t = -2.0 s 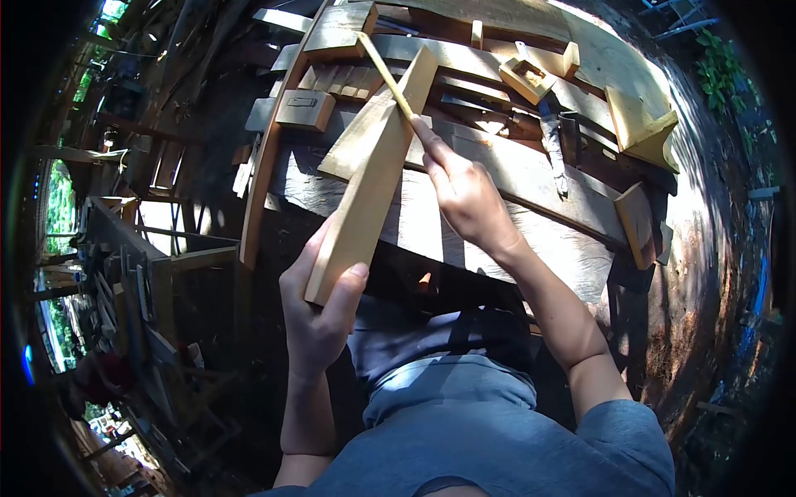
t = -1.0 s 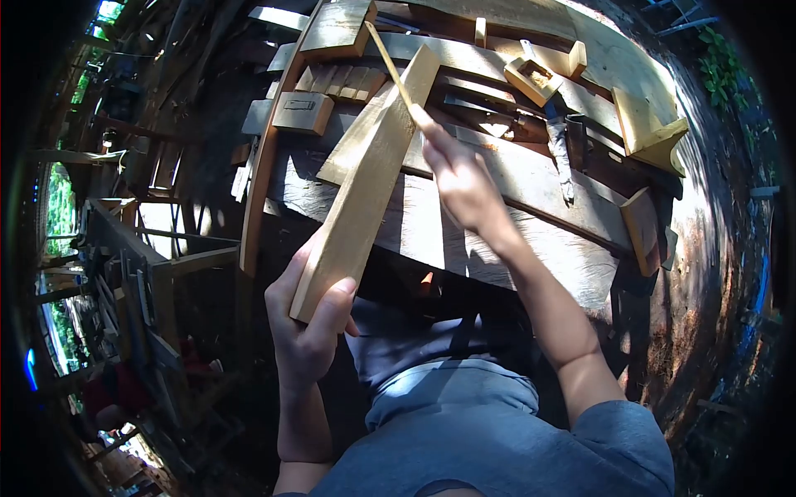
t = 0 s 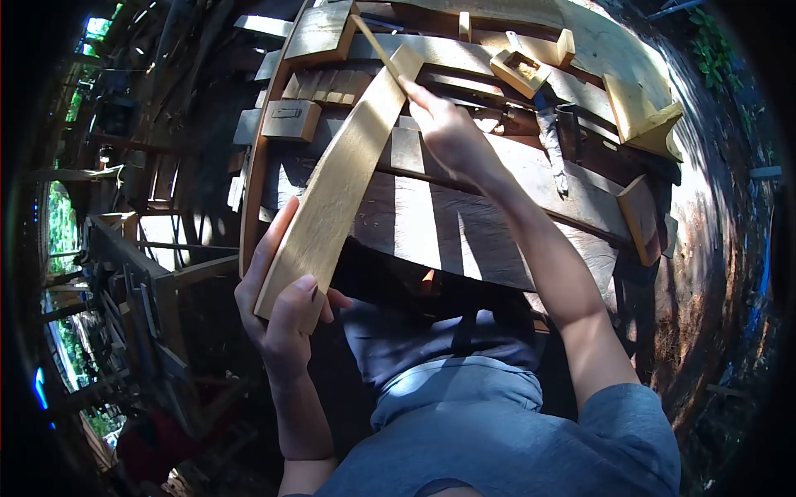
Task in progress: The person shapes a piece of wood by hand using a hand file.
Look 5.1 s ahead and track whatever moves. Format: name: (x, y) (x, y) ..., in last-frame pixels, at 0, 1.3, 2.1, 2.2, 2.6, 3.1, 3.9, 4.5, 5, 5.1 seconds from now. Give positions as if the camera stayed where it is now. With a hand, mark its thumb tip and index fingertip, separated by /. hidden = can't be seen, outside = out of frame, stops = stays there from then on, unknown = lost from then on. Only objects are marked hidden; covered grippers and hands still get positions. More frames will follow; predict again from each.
long light wooden slat: (341, 180) (343, 177) (350, 181) (344, 184) (339, 182) (336, 184) (325, 204) (323, 212) (318, 207) (314, 207)
flat hand file: (384, 58) (365, 121) (396, 49) (371, 76) (376, 48) (379, 45) (369, 65) (412, 52) (389, 47) (383, 45)
left hand: (304, 285)/(291, 204) (303, 287)/(294, 211) (314, 295)/(304, 218) (313, 292)/(302, 216) (305, 291)/(304, 225) (302, 288)/(304, 227) (308, 286)/(306, 224) (321, 288)/(313, 227) (308, 284)/(305, 226) (306, 286)/(303, 227)
right hand: (418, 114)/(410, 88) (416, 201)/(404, 157) (423, 97)/(417, 77) (425, 134)/(411, 108) (405, 92)/(397, 71) (411, 83)/(403, 67) (413, 115)/(405, 93) (431, 83)/(425, 65) (421, 81)/(412, 61) (416, 78)/(405, 56)

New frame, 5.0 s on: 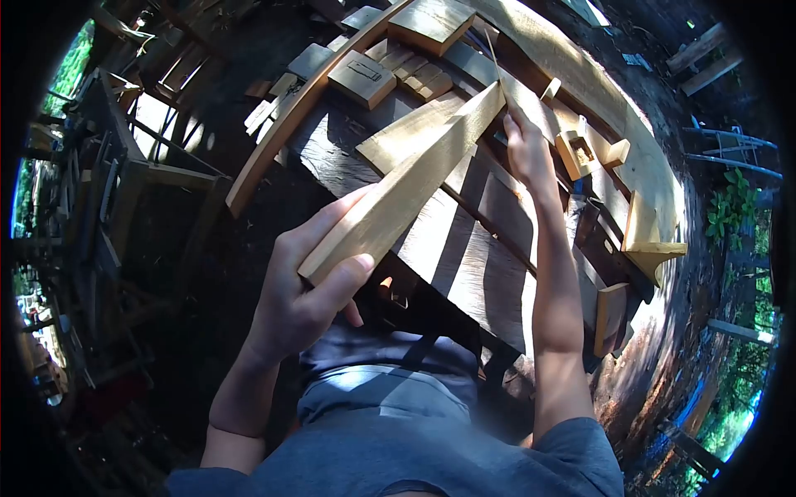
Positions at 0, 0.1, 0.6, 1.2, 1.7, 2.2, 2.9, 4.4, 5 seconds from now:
long light wooden slat: (408, 184) (404, 182) (410, 187) (412, 185) (420, 191) (423, 184) (435, 165) (381, 214) (471, 226)
flat hand file: (498, 75) (494, 70) (494, 66) (474, 74) (485, 77) (494, 78) (487, 92) (575, 149) (592, 223)
left hand: (364, 255)/(374, 192) (360, 256)/(371, 193) (372, 263)/(381, 197) (368, 265)/(380, 199) (370, 268)/(381, 202) (361, 259)/(364, 198) (353, 250)/(362, 182) (138, 166)/(208, 114) (479, 203)/(490, 223)
right hand: (507, 119)/(506, 98) (505, 114)/(504, 90) (501, 113)/(501, 89) (493, 140)/(490, 119) (496, 132)/(497, 105) (501, 132)/(503, 111) (483, 166)/(489, 133) (549, 238)/(540, 197) (492, 325)/(529, 279)

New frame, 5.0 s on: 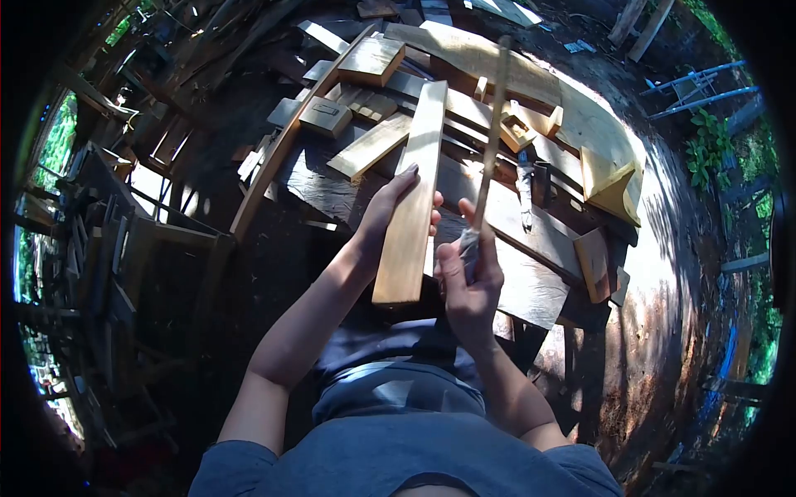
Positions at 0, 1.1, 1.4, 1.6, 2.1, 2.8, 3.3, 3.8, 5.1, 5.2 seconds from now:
long light wooden slat: (415, 189) (381, 189) (385, 188) (384, 182) (386, 179) stops
flat hand file: (493, 143) (381, 144) (378, 163) (390, 133) (396, 128) (365, 174) (366, 159) (354, 170) (357, 162) (368, 160)
left hand: (413, 167)/(433, 185) (341, 232)/(368, 238) (344, 236)/(369, 245) (340, 233)/(368, 238) (337, 231)/(367, 233) (334, 227)/(363, 229) (332, 229)/(365, 228) (328, 226)/(358, 230) (331, 224)/(365, 219) (333, 224)/(367, 219)
right hand: (444, 248)/(465, 206) (411, 223)/(405, 181) (413, 246)/(406, 199) (412, 214)/(409, 172) (416, 209)/(414, 168) (402, 264)/(396, 211) (403, 252)/(396, 200) (410, 257)/(395, 205) (403, 255)/(394, 202) (407, 250)/(399, 198)

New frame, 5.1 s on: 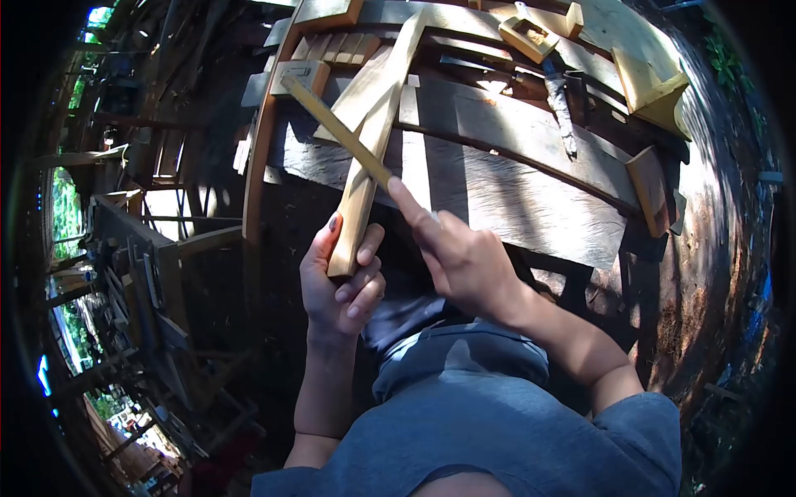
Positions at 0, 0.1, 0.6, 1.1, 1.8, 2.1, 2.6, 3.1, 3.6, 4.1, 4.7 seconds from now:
flat hand file: (341, 133) (352, 126) (355, 111) (345, 96) (360, 71) (366, 57) (385, 48) (376, 46) (386, 54) (384, 65) (389, 63)
left hand: (332, 219)/(371, 203) (335, 219)/(373, 201) (342, 221)/(380, 213) (335, 217)/(370, 213) (335, 217)/(364, 214) (333, 217)/(359, 215) (330, 218)/(364, 203) (339, 222)/(359, 214) (344, 220)/(366, 206) (339, 218)/(367, 210) (336, 217)/(363, 213)
right hand: (430, 228)/(401, 170) (433, 222)/(406, 164) (434, 206)/(410, 148) (421, 189)/(397, 137) (420, 159)/(404, 109) (417, 154)/(403, 101) (428, 125)/(413, 85) (429, 130)/(413, 85) (437, 130)/(419, 90) (438, 151)/(423, 106) (439, 144)/(423, 111)

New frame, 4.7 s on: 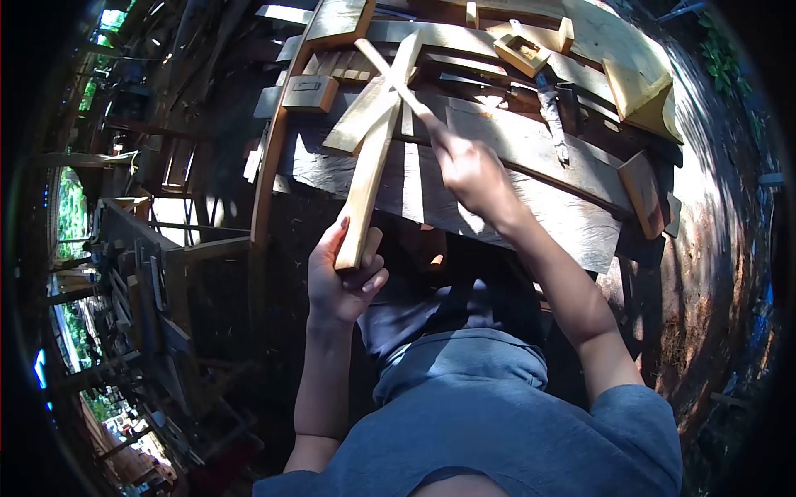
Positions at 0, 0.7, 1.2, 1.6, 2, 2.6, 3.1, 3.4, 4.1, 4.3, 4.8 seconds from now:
flat hand file: (392, 78) (337, 160) (325, 161) (321, 161) (376, 68) (348, 96) (365, 65) (368, 66) (391, 37) (323, 131) (314, 117)
right hand: (437, 152)/(422, 122) (419, 240)/(394, 189) (413, 228)/(387, 179) (412, 224)/(382, 175) (422, 135)/(406, 110) (420, 164)/(401, 127) (422, 137)/(405, 112) (418, 129)/(404, 103) (422, 96)/(411, 69) (403, 205)/(375, 157) (398, 182)/(371, 137)

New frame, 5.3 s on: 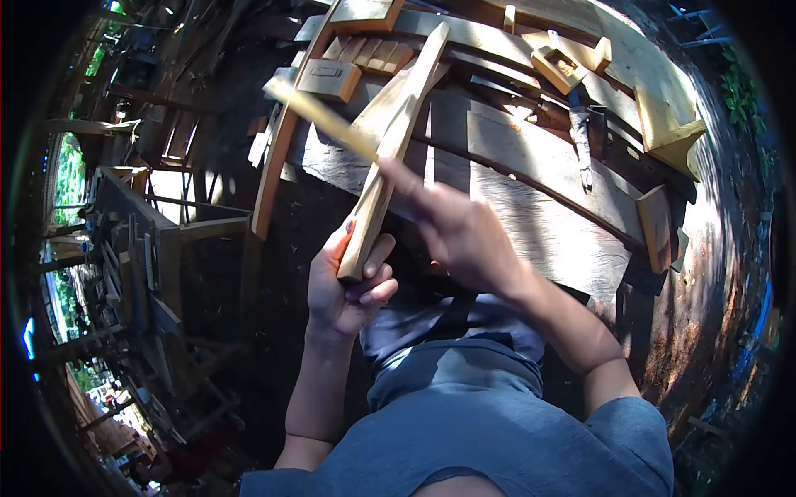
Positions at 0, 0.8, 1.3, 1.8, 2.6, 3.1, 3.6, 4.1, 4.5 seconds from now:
long light wooden slat: (392, 149) (409, 151) (404, 146) (406, 145) (400, 147) stops
flat hand file: (326, 122) (419, 54) (412, 56) (421, 53) (372, 87) (367, 82) (393, 53) (411, 48) (427, 25)
left hand: (346, 221)/(373, 217) (366, 226)/(391, 224) (360, 226)/(387, 222) (358, 226)/(386, 224) (355, 222)/(384, 215) stops
right hand: (423, 199)/(396, 148) (463, 127)/(451, 100) (457, 119)/(444, 98) (455, 119)/(443, 89) (446, 166)/(431, 111) (437, 148)/(420, 115) (452, 114)/(436, 90) (463, 106)/(452, 82) (457, 71)/(447, 50)

